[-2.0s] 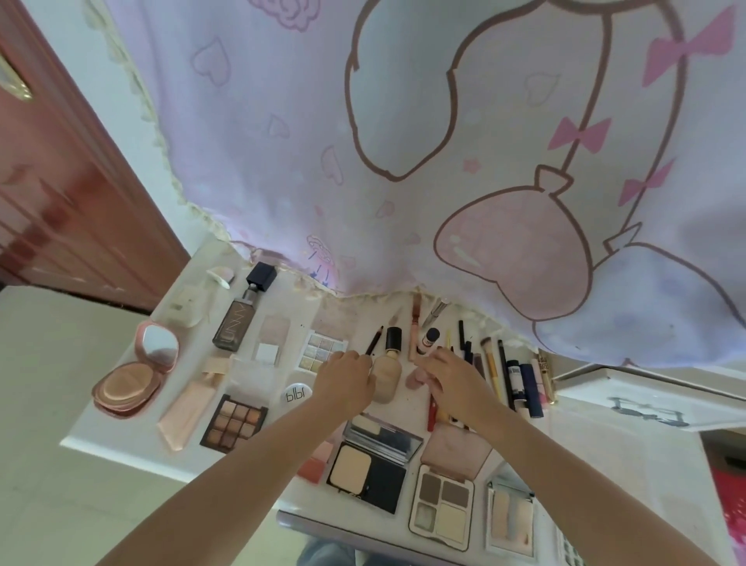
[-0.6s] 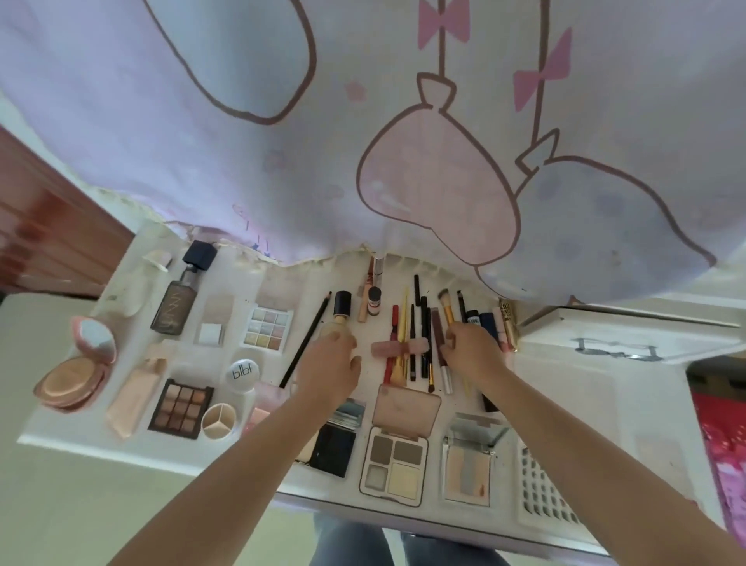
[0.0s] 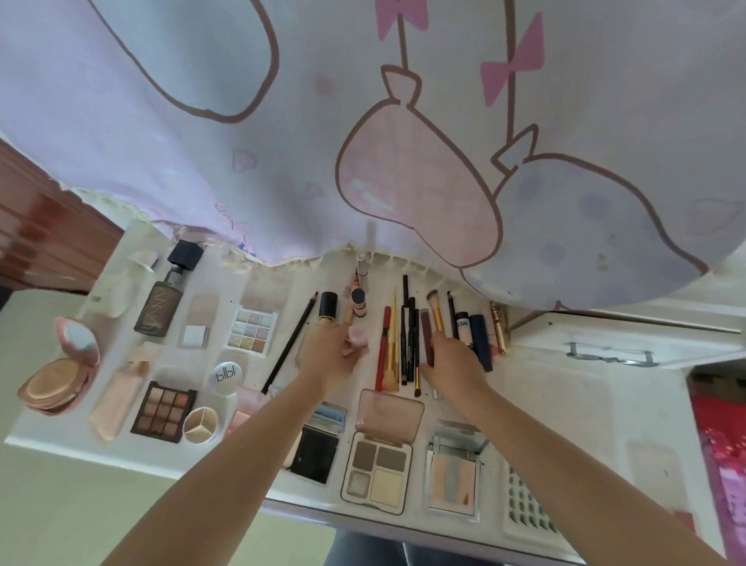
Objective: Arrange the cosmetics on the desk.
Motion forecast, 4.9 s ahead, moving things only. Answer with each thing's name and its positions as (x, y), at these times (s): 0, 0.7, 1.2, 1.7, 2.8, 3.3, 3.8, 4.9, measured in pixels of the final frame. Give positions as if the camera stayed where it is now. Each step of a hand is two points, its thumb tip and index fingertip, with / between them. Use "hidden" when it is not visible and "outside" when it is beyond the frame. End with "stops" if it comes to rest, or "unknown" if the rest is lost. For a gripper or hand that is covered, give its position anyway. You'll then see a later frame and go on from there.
pink lip gloss tube: (357, 340) (355, 323) stops
brown cosmetic pen with white cap: (428, 344) (450, 337) (465, 354) (450, 323) (416, 310) (413, 299) (425, 315) (424, 351)
left hand: (365, 341)/(356, 340) (353, 332)/(338, 294) (458, 362)/(445, 390) (418, 334)/(412, 332) (386, 314)/(382, 318) (405, 321)/(396, 331) (426, 341)/(415, 345) (393, 350)/(387, 349)
right hand: (422, 357)/(429, 343) (454, 340)/(460, 335) (479, 307)/(473, 313) (469, 324)/(455, 290) (440, 289)/(433, 295) (465, 307)/(458, 307) (476, 340)/(472, 342) (451, 356)/(449, 358)

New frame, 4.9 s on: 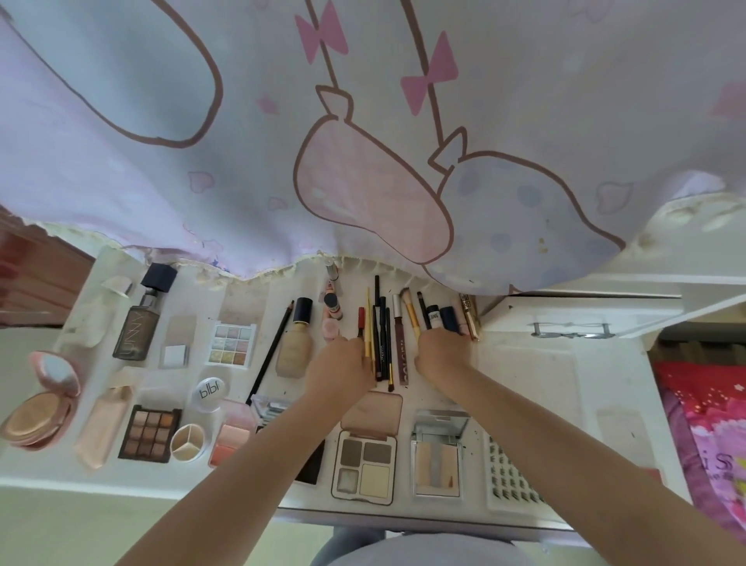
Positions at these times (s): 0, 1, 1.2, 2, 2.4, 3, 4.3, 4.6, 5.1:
gold-handled makeup brush: (413, 320) (377, 317) (365, 336) stops
slim black eyeliner pencil: (424, 313) (424, 313) (424, 313) (424, 313) (423, 322) (417, 333) (434, 305) (433, 294) (361, 219)
left hand: (368, 348)/(362, 347) (311, 364)/(315, 361) (311, 353)/(312, 351) (361, 359)/(360, 360) (367, 359)/(370, 348) (385, 338)/(388, 339) (432, 287)/(424, 278) (410, 289)/(418, 273) (370, 225)/(397, 238)
right hand: (425, 348)/(425, 350) (382, 257)/(383, 285) (367, 283)/(374, 311) (437, 333)/(442, 336) (432, 346)/(434, 347) (440, 364)/(433, 366) (458, 283)/(482, 332) (477, 272)/(482, 313) (469, 284)/(452, 302)

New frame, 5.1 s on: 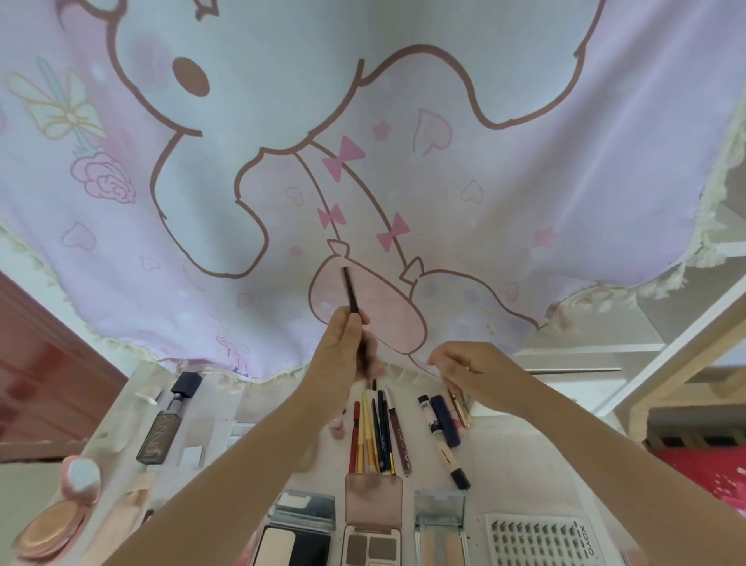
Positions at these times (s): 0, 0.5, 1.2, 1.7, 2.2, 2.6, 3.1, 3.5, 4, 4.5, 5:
slim black eyeliner pencil: (354, 313) (414, 354) (397, 379) (397, 376) (407, 398) (408, 423) (418, 428) stops
beige concealer tube with black cap: (455, 467) (455, 467) (455, 467) (455, 467) (455, 467) (455, 467) (455, 467) (448, 459) (450, 386) (438, 366) (422, 372)
left hand: (360, 317)/(378, 323) (402, 343)/(405, 336) (378, 389)/(385, 401) (375, 387)/(379, 403) (400, 405)/(398, 421) (410, 426)/(405, 437) (396, 425)/(391, 430) (393, 431)/(388, 436) (441, 390)/(439, 389) (419, 341)/(420, 377) (415, 373)/(419, 364)
right hand: (431, 355)/(424, 371) (426, 337)/(461, 359) (442, 356)/(454, 371) (432, 356)/(442, 369) (415, 379)/(416, 382) (407, 394)/(409, 389) (423, 407)/(425, 414) (453, 469)/(462, 472) (464, 356)/(468, 385) (459, 329)/(456, 358) (442, 358)/(436, 358)

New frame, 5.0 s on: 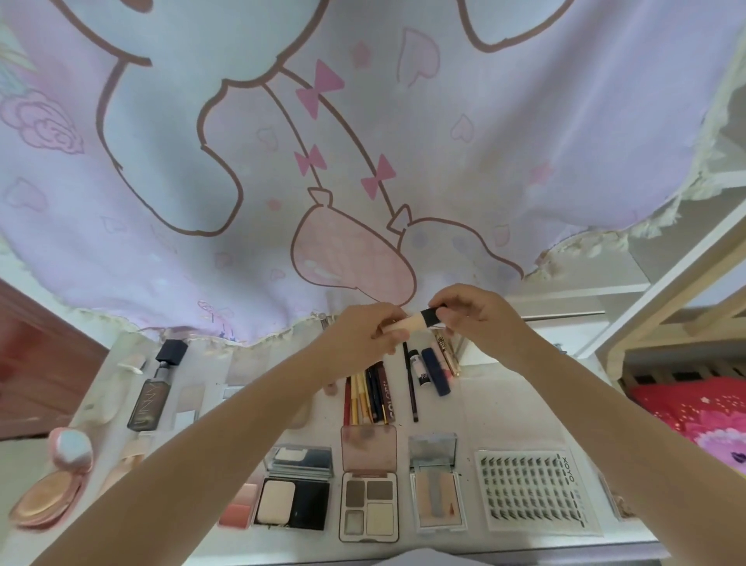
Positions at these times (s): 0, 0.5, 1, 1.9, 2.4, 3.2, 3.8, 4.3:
beige concealer tube with black cap: (414, 322) (390, 333) (343, 338) (325, 373) (330, 392) (313, 393) stops
left hand: (406, 324)/(410, 316) (378, 339)/(383, 336) (329, 351)/(337, 351) (315, 384)/(322, 368) (319, 399)/(326, 385) (286, 401)/(292, 393) (277, 385)/(282, 377) (307, 331)/(303, 326)
right hand: (434, 307)/(428, 307) (393, 309)/(399, 330) (355, 335)/(342, 317) (329, 367)/(318, 357) (325, 387)/(321, 380) (301, 389)/(300, 378) (326, 365)/(328, 363) (333, 347)/(341, 346)

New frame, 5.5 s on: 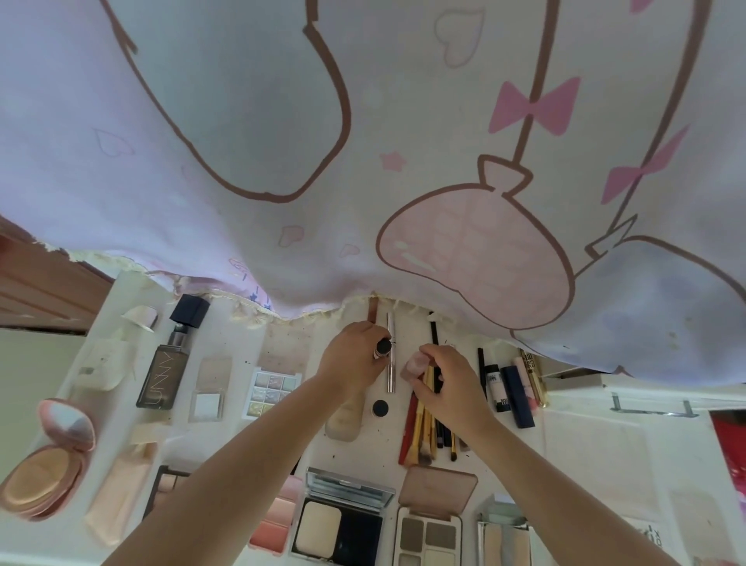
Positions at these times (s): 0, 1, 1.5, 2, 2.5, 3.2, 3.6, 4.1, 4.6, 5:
pink lip gloss tube: (415, 366) (403, 408) (403, 408) (403, 408) (405, 388) (408, 359) stops
slim silver tube: (390, 350) (399, 317) (405, 329) stops
pale pink tube with black ends: (497, 387) (497, 387) (497, 387) (497, 387) (497, 387) (497, 387) (497, 387) (497, 387) (497, 387) (481, 382)
red cosmetic pencil: (409, 426) (409, 426) (409, 426) (409, 426) (411, 420) (413, 401) stops
left hand: (387, 346)/(389, 332) (355, 364)/(363, 347) (361, 367)/(367, 350) (362, 371)/(368, 356) (348, 395)/(354, 375) (355, 387)/(360, 369) (358, 430)/(363, 400) (468, 430)/(465, 398) (457, 435)/(453, 394) (456, 434)/(451, 396)
right hand: (406, 376)/(414, 349) (409, 308)/(407, 299) (409, 308)/(406, 305) (417, 332)/(414, 315) (433, 461)/(408, 447) (408, 365)/(405, 353) (414, 371)/(415, 344) (525, 423)/(527, 399) (524, 415)/(531, 398) (500, 396)/(495, 384)

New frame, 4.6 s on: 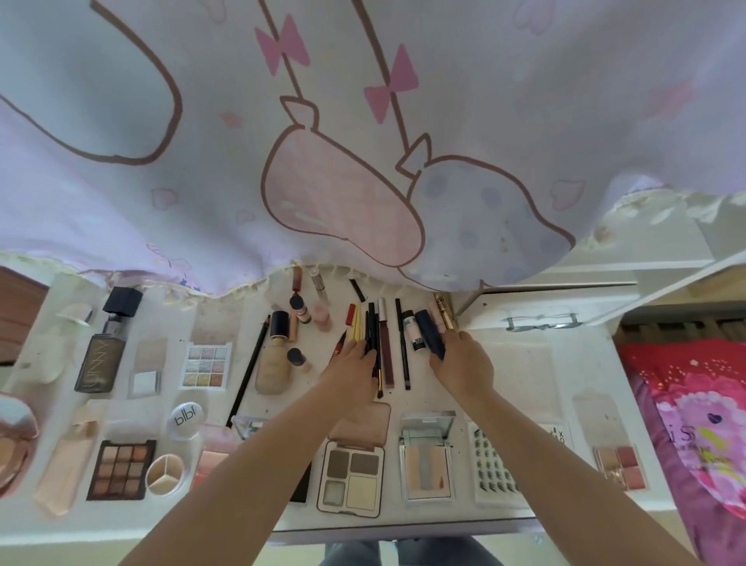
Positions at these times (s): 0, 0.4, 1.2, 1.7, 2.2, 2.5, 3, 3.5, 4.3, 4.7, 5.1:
pale pink tube with black ends: (414, 330) (402, 328) (378, 317) (409, 255) (415, 209) (385, 173) (369, 148) (350, 228) (333, 331) (329, 342) (310, 359)
left hand: (374, 374)/(373, 341) (373, 372)/(371, 342) (378, 304)/(390, 309) (412, 259)/(401, 247) (409, 197)/(413, 227) (363, 173)/(368, 171) (346, 146)/(353, 139) (327, 242)/(334, 233) (293, 352)/(299, 332) (270, 357)/(276, 346) (257, 368)/(263, 358)
right hand: (433, 347)/(443, 334) (410, 334)/(409, 326) (434, 322)/(431, 325) (414, 201)/(439, 272) (451, 155)/(454, 218) (422, 191)/(409, 150) (406, 115)/(389, 110) (377, 222)/(375, 213) (338, 333)/(336, 322) (321, 337)/(321, 327) (288, 357)/(295, 344)

